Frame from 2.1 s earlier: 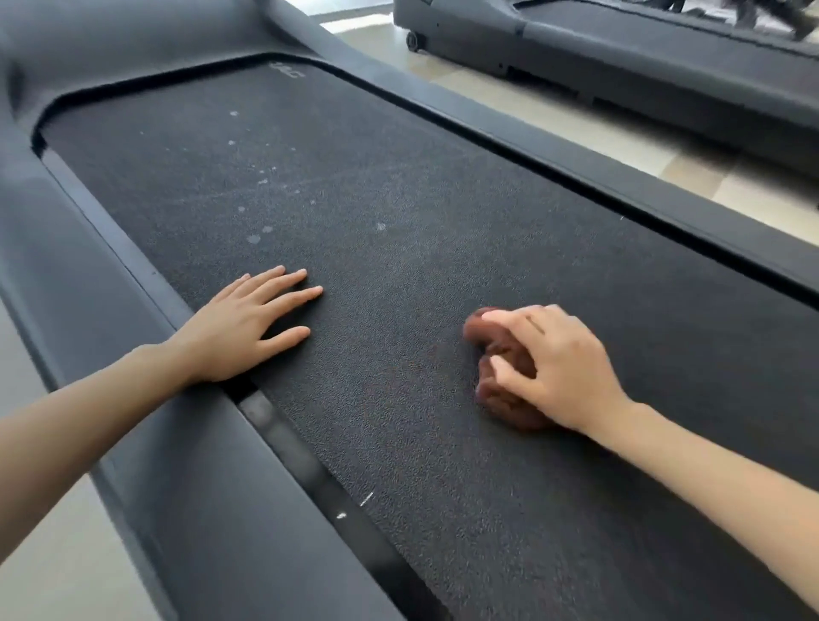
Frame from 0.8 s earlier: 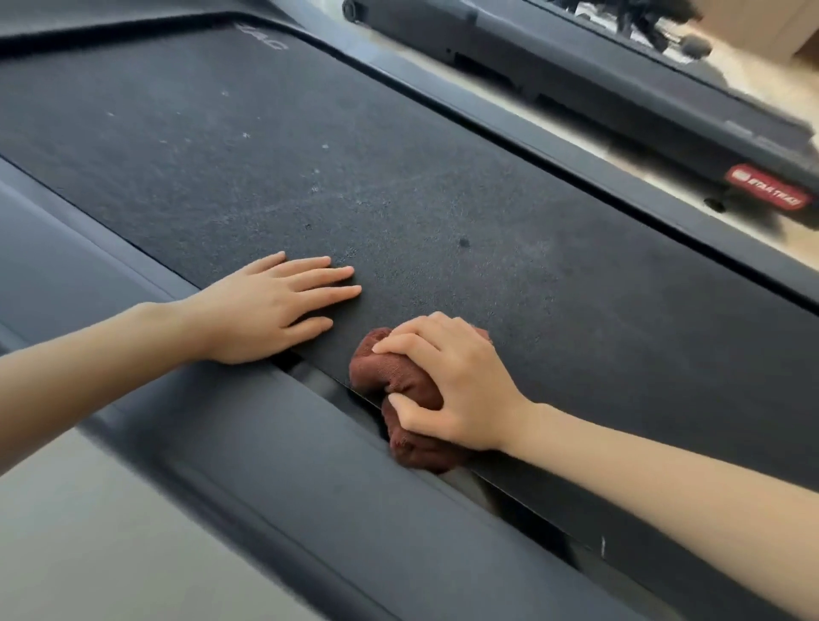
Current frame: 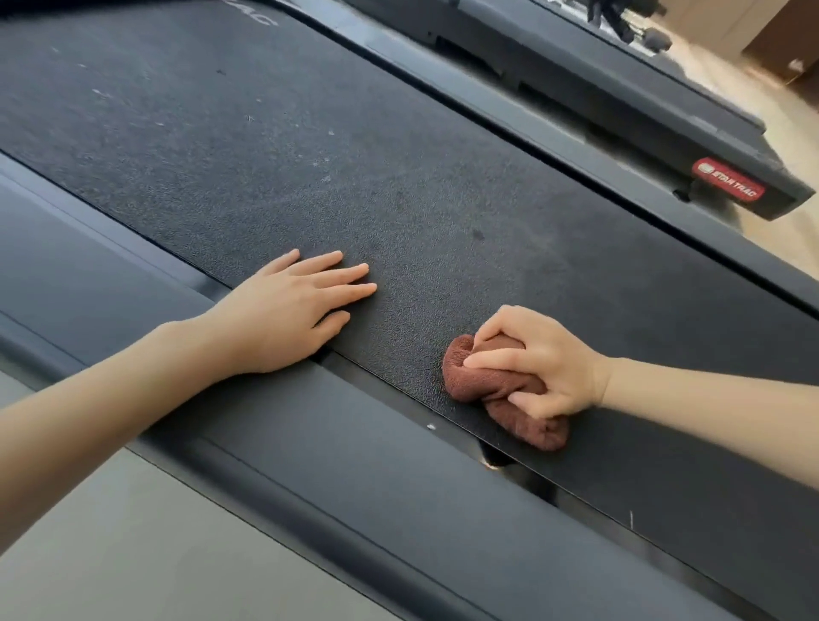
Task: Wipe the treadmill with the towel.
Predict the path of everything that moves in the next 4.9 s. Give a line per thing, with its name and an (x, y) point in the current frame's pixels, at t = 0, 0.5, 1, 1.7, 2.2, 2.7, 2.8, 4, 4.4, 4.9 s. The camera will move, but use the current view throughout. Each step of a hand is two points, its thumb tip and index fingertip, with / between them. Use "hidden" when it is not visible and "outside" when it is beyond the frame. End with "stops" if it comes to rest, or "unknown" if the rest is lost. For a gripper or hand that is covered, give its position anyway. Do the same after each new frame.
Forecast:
brown towel: (503, 387) (454, 278) (543, 257) (456, 278) (346, 271) (438, 240) (392, 240) (402, 201) (245, 237) (399, 214)
left hand: (352, 311)/(382, 274) (354, 341)/(379, 292) (361, 340)/(381, 296) (246, 284)/(270, 256) (223, 278)/(237, 247) (179, 257)/(198, 227) (180, 258)/(199, 228) (156, 238)/(144, 192) (140, 231)/(129, 190) (108, 185)/(127, 152)
right hand: (490, 377)/(462, 349) (427, 250)/(442, 219) (530, 224)/(550, 216) (436, 274)/(427, 220) (310, 254)/(320, 207) (422, 201)/(443, 188) (369, 201)/(392, 182) (385, 169)/(404, 150) (194, 221)/(197, 177) (374, 175)/(402, 165)

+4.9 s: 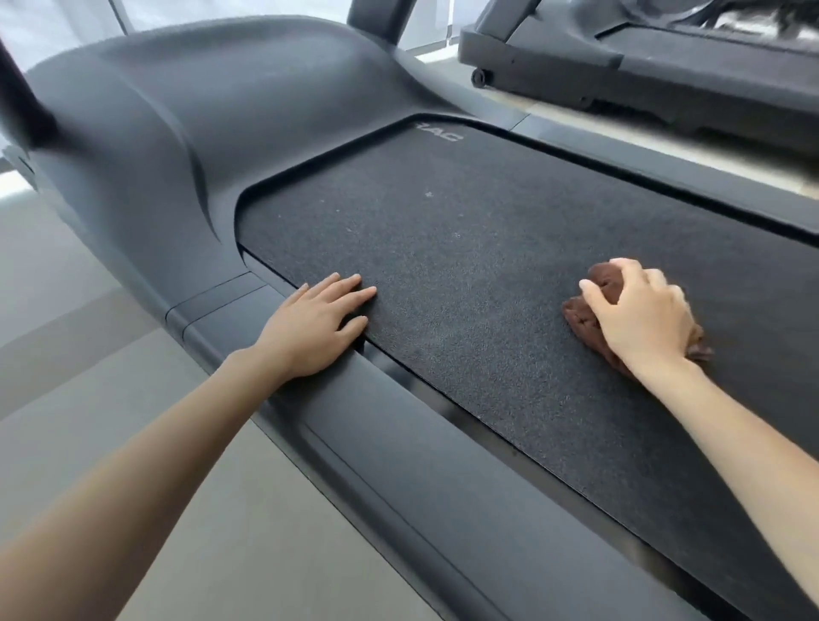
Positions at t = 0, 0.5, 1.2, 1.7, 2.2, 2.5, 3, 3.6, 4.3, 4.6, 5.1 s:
brown towel: (612, 320) (435, 349) (448, 249) (500, 225) (459, 222) (405, 193) (406, 198) (296, 241) (278, 227) (417, 184) (333, 246)
left hand: (365, 313)/(376, 282) (369, 301)/(378, 268) (365, 295)/(369, 258) (380, 287)/(383, 251) (267, 228)/(302, 213) (267, 237)/(300, 215) (247, 229)/(272, 230) (233, 210)/(243, 219) (226, 205)/(232, 207) (229, 206)/(237, 217) (267, 208)/(285, 197)
right hand: (586, 283)/(612, 267) (421, 364)/(426, 314) (422, 247)/(436, 212) (469, 205)/(496, 183) (444, 216)/(459, 180) (382, 182)/(412, 156) (391, 181)/(415, 161) (288, 243)/(293, 211) (268, 232)/(278, 200) (403, 171)/(428, 153) (326, 252)/(326, 215)

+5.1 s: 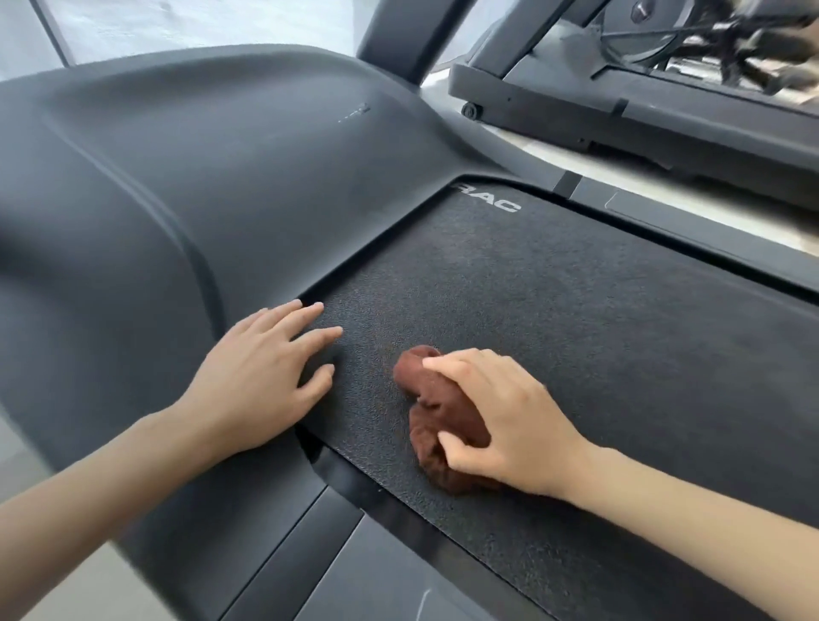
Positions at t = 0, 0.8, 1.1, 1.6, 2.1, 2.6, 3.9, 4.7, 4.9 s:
brown towel: (445, 420) (501, 385) (541, 500) (611, 372) outside (714, 473) (692, 456) (704, 450) (704, 521)
left hand: (335, 361)/(344, 325) (423, 402)/(424, 340) (423, 408)/(423, 341) (453, 409)/(428, 351) (567, 469)/(555, 396) stops
right hand: (439, 433)/(425, 366) (481, 386)/(498, 332) (535, 521)/(513, 432) (597, 356)/(630, 317) outside/(792, 556) (695, 443)/(728, 398) (662, 443)/(700, 382) (673, 433)/(714, 374) (668, 528)/(691, 435)

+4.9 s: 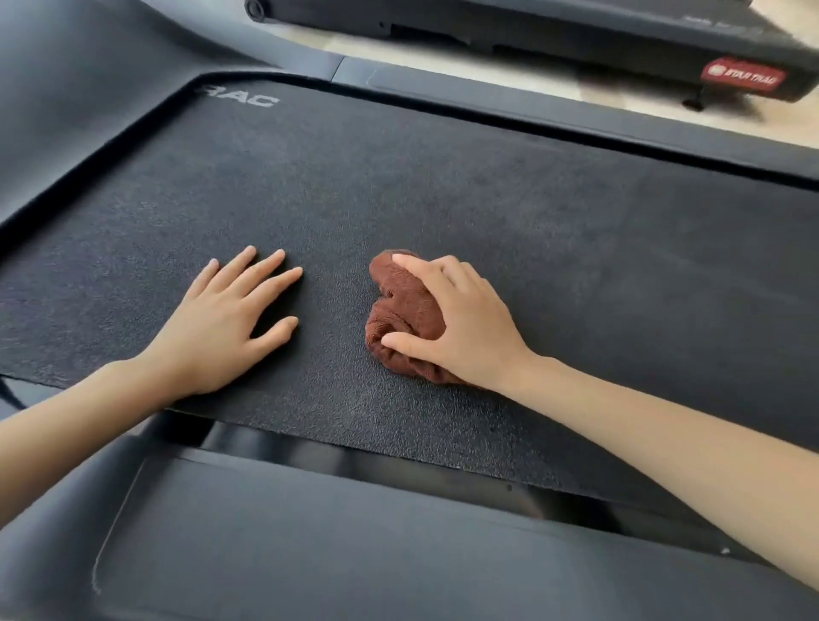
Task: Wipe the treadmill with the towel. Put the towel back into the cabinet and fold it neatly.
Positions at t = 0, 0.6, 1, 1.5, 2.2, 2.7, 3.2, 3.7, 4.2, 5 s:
brown towel: (412, 320) (551, 388) outside outside outside hidden hidden hidden hidden hidden
left hand: (295, 319)/(300, 268) (475, 395)/(482, 343) (559, 492)/(565, 408) (621, 519)/(557, 429) outside outside unknown
right hand: (382, 336)/(396, 258) (526, 397)/(532, 321) outside outside outside unknown

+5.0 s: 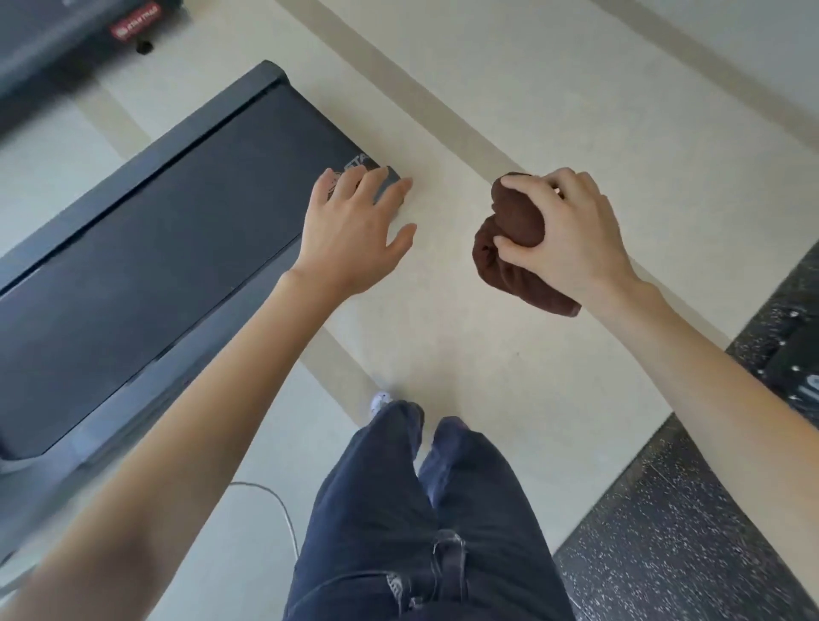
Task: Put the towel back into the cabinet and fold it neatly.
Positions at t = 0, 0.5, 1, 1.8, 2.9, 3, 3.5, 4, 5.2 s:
brown towel: (520, 243) (503, 212) (533, 111) outside outside outside outside outside outside
left hand: (409, 220)/(401, 179) (400, 204)/(398, 158) (437, 112)/(435, 78) outside outside outside outside outside outside
right hand: (495, 238)/(505, 186) (476, 203)/(490, 142) (511, 102)/(521, 51) outside outside outside outside outside outside

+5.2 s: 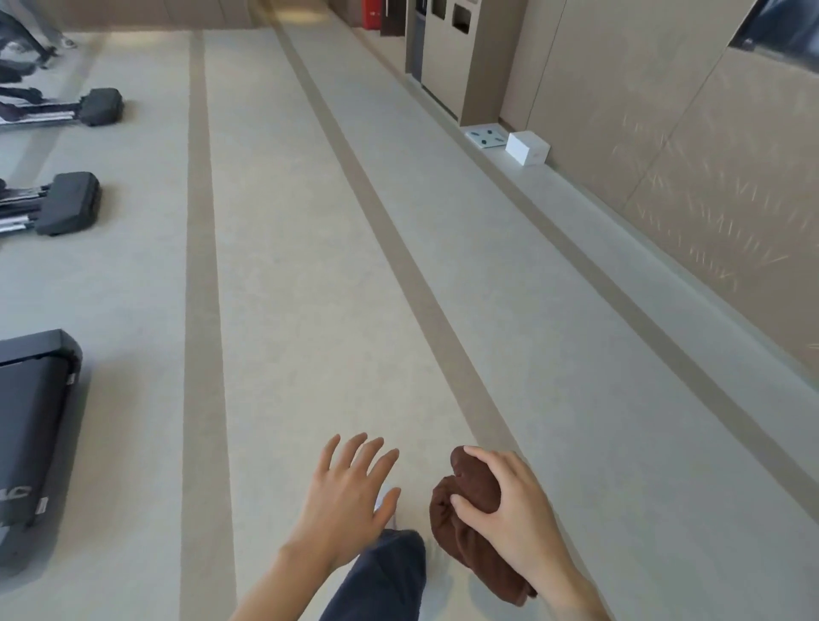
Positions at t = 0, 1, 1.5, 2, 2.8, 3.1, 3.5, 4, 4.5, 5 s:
brown towel: (473, 522) (480, 212) (460, 165) (422, 112) (424, 66) (420, 66) (407, 32) (417, 29) (425, 20) (425, 6)
left hand: (398, 490)/(393, 468) (443, 211)/(442, 199) (427, 170)/(425, 165) (395, 102)/(393, 100) (402, 64)/(401, 61) (402, 63)/(402, 64) (390, 38)/(390, 37) (399, 28)/(400, 29) (411, 16)/(411, 17) (410, 4)/(411, 3)
right hand: (450, 497)/(461, 448) (469, 202)/(473, 188) (449, 159)/(452, 150) (414, 107)/(418, 99) (418, 62)/(421, 57) (414, 62)/(417, 59) (402, 29)/(405, 25) (412, 25)/(416, 23) (420, 17)/(423, 16) (421, 4)/(424, 3)

